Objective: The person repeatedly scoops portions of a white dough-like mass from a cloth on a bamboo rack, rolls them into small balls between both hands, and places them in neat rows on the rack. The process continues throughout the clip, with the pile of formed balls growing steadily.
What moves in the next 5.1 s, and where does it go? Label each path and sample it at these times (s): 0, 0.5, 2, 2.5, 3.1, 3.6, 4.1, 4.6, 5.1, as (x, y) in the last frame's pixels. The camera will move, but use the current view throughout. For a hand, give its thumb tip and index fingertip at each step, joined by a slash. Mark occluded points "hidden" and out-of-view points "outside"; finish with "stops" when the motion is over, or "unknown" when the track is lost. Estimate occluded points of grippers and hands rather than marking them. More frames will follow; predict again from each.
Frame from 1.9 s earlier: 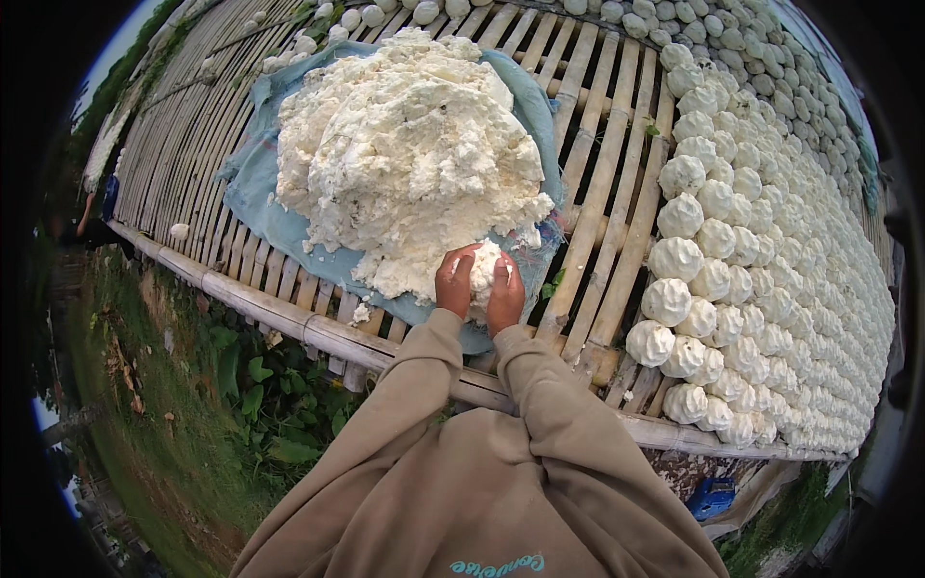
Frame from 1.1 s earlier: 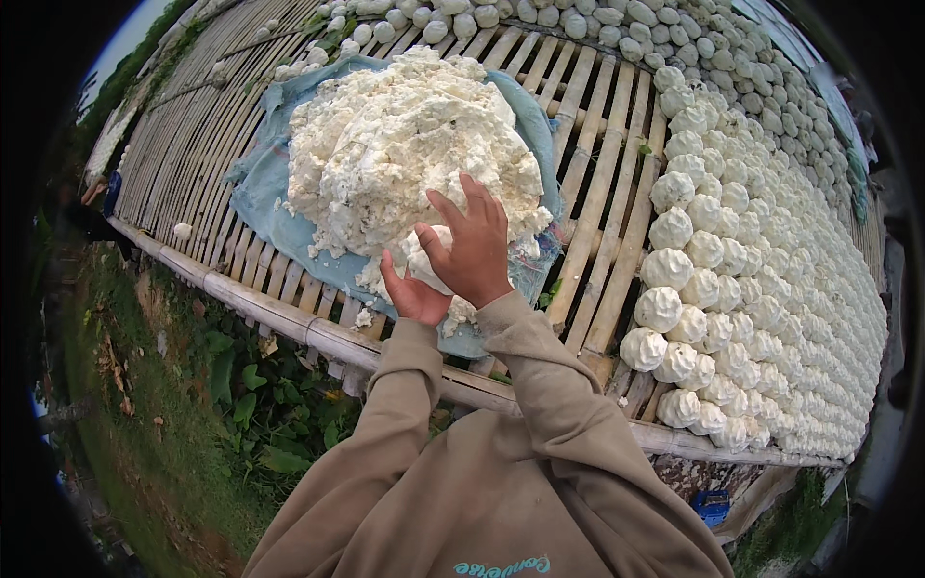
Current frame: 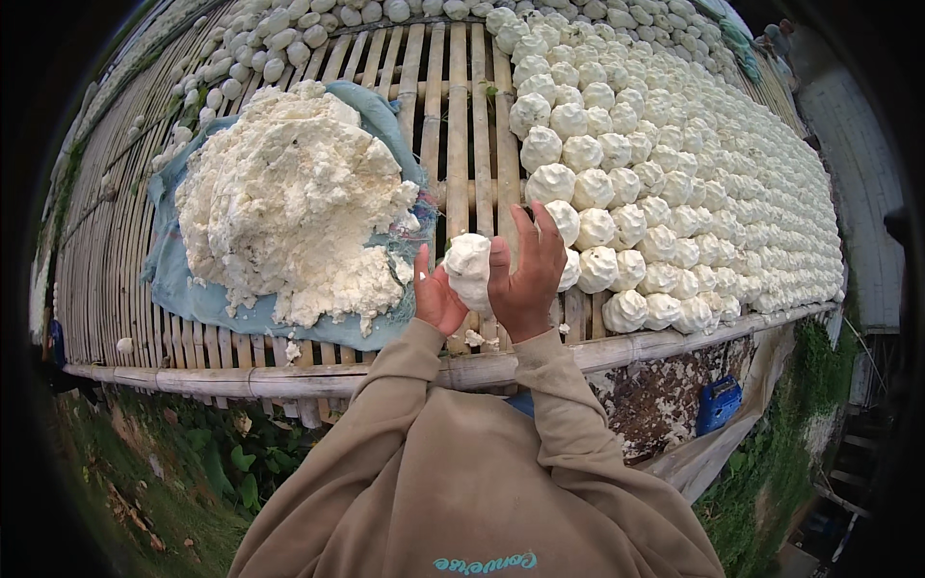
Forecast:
white dough ball: (471, 270) (536, 301) (599, 308) stops
white dough ball: hidden hidden (330, 230) (304, 271) (375, 255) (438, 272) (534, 315) (580, 307) (580, 307)
left hand: (435, 240)/(475, 242) (512, 269)/(539, 278) (314, 242)/(328, 228) (280, 268)/(303, 247) (350, 258)/(392, 239) (411, 254)/(451, 249) (499, 280)/(534, 289) (437, 255)/(442, 244) (317, 164)/(317, 152)
right hand: (474, 249)/(496, 217) (519, 306)/(562, 270) (330, 237)/(335, 221) (289, 237)/(293, 217) (375, 249)/(380, 226) (442, 265)/(454, 238) (520, 323)/(549, 290) (502, 296)/(518, 266) (323, 191)/(317, 156)

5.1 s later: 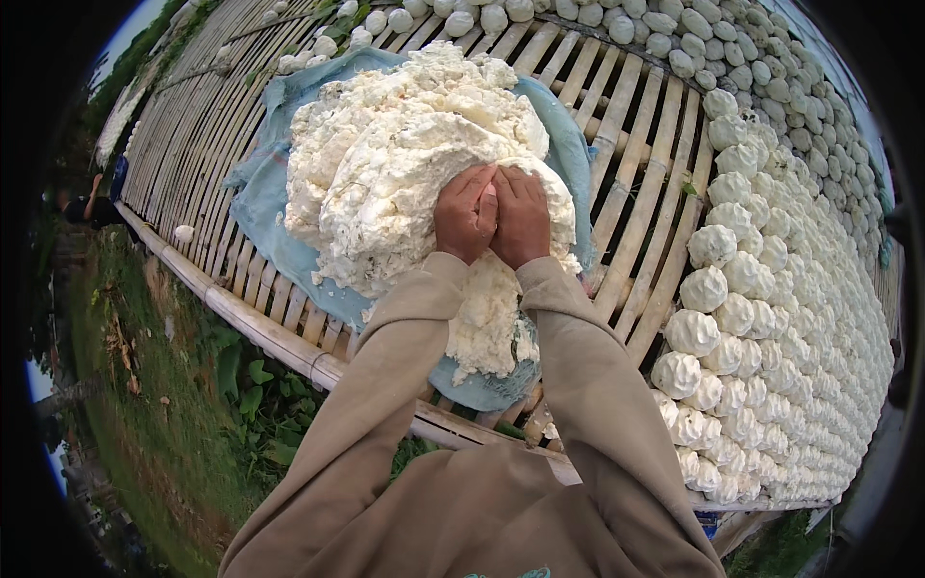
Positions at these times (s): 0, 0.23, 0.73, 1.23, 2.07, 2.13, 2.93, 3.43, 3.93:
white dough ball: hidden (494, 261) (473, 244) (502, 287) (617, 239) (623, 238) (692, 84) stops
white dough ball: hidden hidden hidden hidden hidden hidden hidden (470, 138) (482, 167)
left hand: (488, 189)/(492, 170) (486, 245)/(491, 226) (422, 230)/(457, 213) (466, 253)/(514, 246) (592, 212)/(623, 223) (603, 203)/(632, 215) (556, 182)/(531, 152) (458, 165)/(454, 153) (409, 172)/(435, 148)
right hand: (478, 215)/(488, 171) (493, 269)/(497, 230) (460, 234)/(474, 200) (511, 261)/(527, 235) (629, 227)/(646, 210) (623, 227)/(645, 209) (670, 77)/(691, 71) (465, 164)/(465, 150) (465, 147)/(485, 110)

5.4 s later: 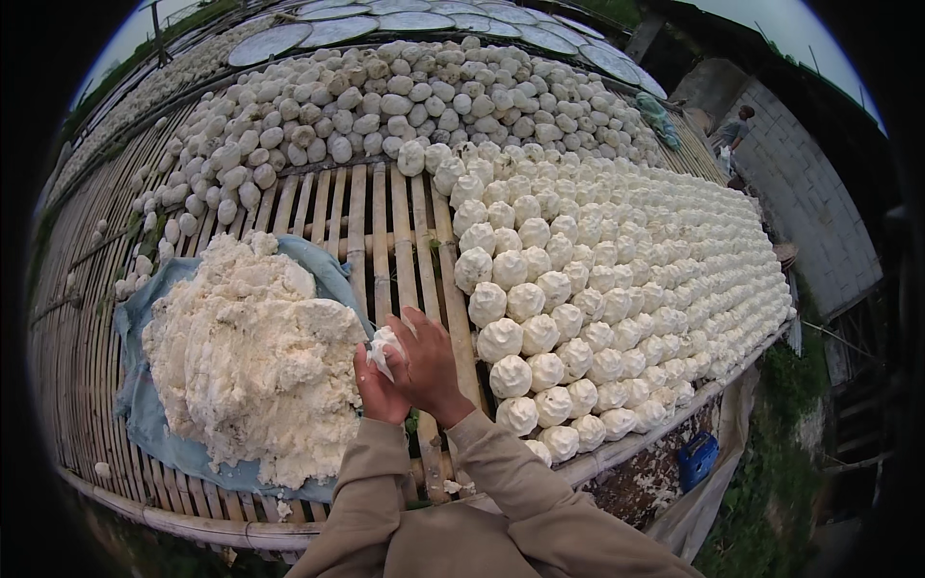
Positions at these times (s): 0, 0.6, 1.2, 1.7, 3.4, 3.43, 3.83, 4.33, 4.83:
white dough ball: (384, 351) (412, 329) (429, 173) stops
white dough ball: hidden hidden hidden (314, 314) (346, 336) (349, 335) (397, 299) (443, 192) (432, 192)
left hand: (356, 347)/(386, 334) (366, 316)/(403, 310) (352, 334)/(349, 322) (304, 314)/(304, 310) (319, 344)/(352, 321) (321, 343)/(354, 321) (351, 295)/(383, 284) (331, 342)/(325, 328) (218, 383)/(207, 377)
right hand: (387, 350)/(395, 320) (394, 346)/(418, 305) (422, 175)/(442, 159) (310, 311)/(313, 307) (349, 322)/(353, 298) (352, 319)/(357, 296) (385, 311)/(406, 281) (435, 194)/(457, 180) (216, 343)/(213, 335)

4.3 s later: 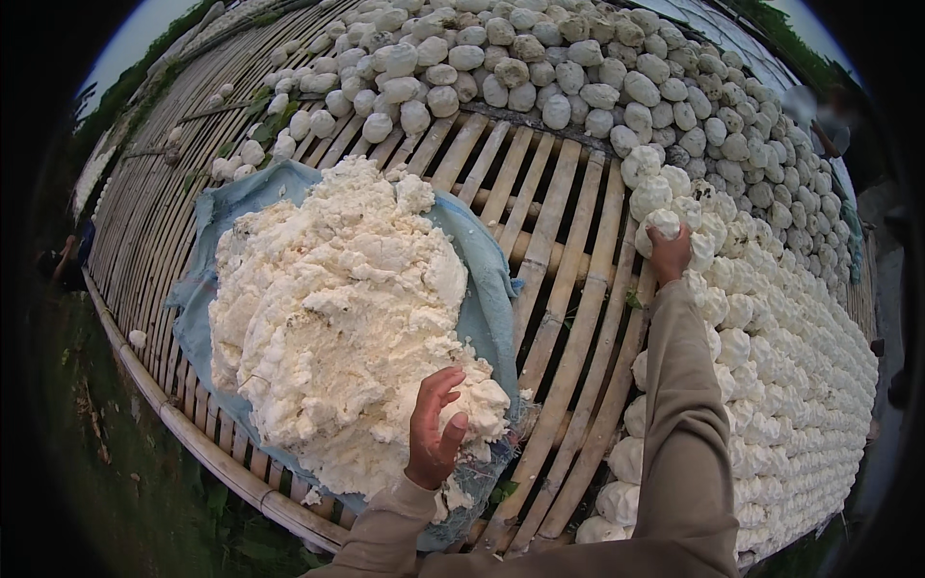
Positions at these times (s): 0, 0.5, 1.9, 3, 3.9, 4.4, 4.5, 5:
white dough ball: hidden hidden (395, 439) (524, 406) (651, 268) stops
white dough ball: hidden hidden hidden hidden hidden (434, 363) (406, 370) (374, 447)
left hand: (463, 415)/(460, 373) (284, 386)/(272, 362) (353, 431)/(403, 409) (479, 399)/(522, 381) (413, 442)/(398, 411) (424, 331)/(429, 329) (385, 341)/(412, 333) (342, 426)/(383, 396)
right hand: (650, 227)/(680, 222) (297, 325)/(299, 304) (380, 461)/(386, 430) (501, 441)/(544, 396) (469, 438)/(486, 366) (411, 379)/(428, 323) (403, 383)/(427, 314) (361, 437)/(371, 407)

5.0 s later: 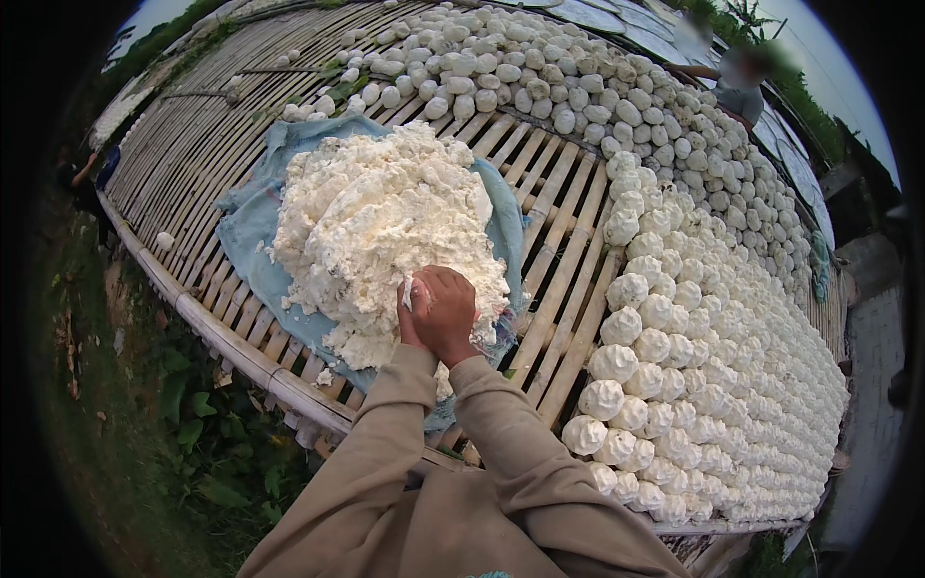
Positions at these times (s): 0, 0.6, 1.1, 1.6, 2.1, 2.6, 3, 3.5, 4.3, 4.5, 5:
white dough ball: (418, 293) (430, 306) (473, 305) (617, 252) stops
white dough ball: hidden hidden hidden hidden hidden (424, 276) (415, 278) (437, 326) (484, 334) (496, 331) (586, 299)
left hand: (389, 284)/(423, 272) (398, 301)/(428, 287) (450, 282)/(481, 283) (498, 260)/(504, 257) (377, 230)/(364, 216) (410, 268)/(413, 261) (380, 263)/(407, 259) (405, 296)/(448, 292) (464, 304)/(495, 303) (461, 307)/(499, 307) (517, 270)/(540, 277)
right hand: (412, 278)/(423, 262) (428, 299)/(444, 268) (467, 304)/(482, 280) (607, 255)/(633, 246) (444, 229)/(447, 208) (427, 267)/(426, 261) (431, 255)/(437, 239) (467, 292)/(479, 273) (509, 310)/(525, 291) (511, 308)/(527, 290) (577, 295)/(604, 283)

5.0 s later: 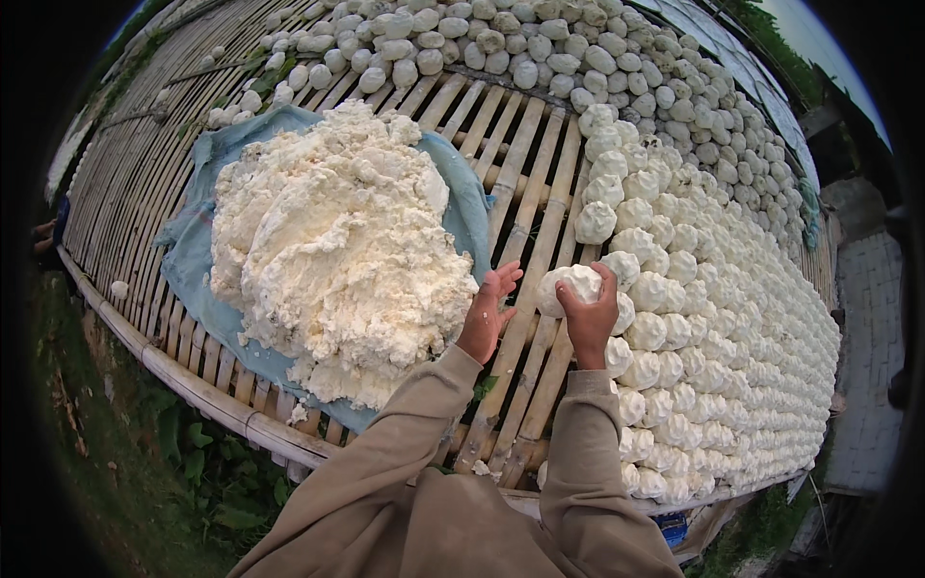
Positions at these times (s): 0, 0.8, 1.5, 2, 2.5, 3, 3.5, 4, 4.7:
white dough ball: (569, 290) (581, 255) stops
white dough ball: hidden (393, 313) (366, 354) (392, 370) (434, 370) (436, 359) (556, 334) (566, 295) (571, 300)
left hand: (484, 274)/(513, 269) (404, 311)/(378, 288) (336, 324)/(369, 304) (353, 327)/(398, 313) (398, 322)/(443, 309) (401, 322)/(444, 309) (517, 310)/(540, 306) (422, 362)/(409, 336) (355, 360)/(362, 351)
right hand: (559, 287)/(589, 268) (392, 329)/(391, 303) (368, 302)/(375, 280) (399, 345)/(413, 311) (429, 352)/(455, 313) (436, 350)/(451, 310) (531, 334)/(565, 311) (537, 295)/(576, 277) (372, 387)/(372, 345)

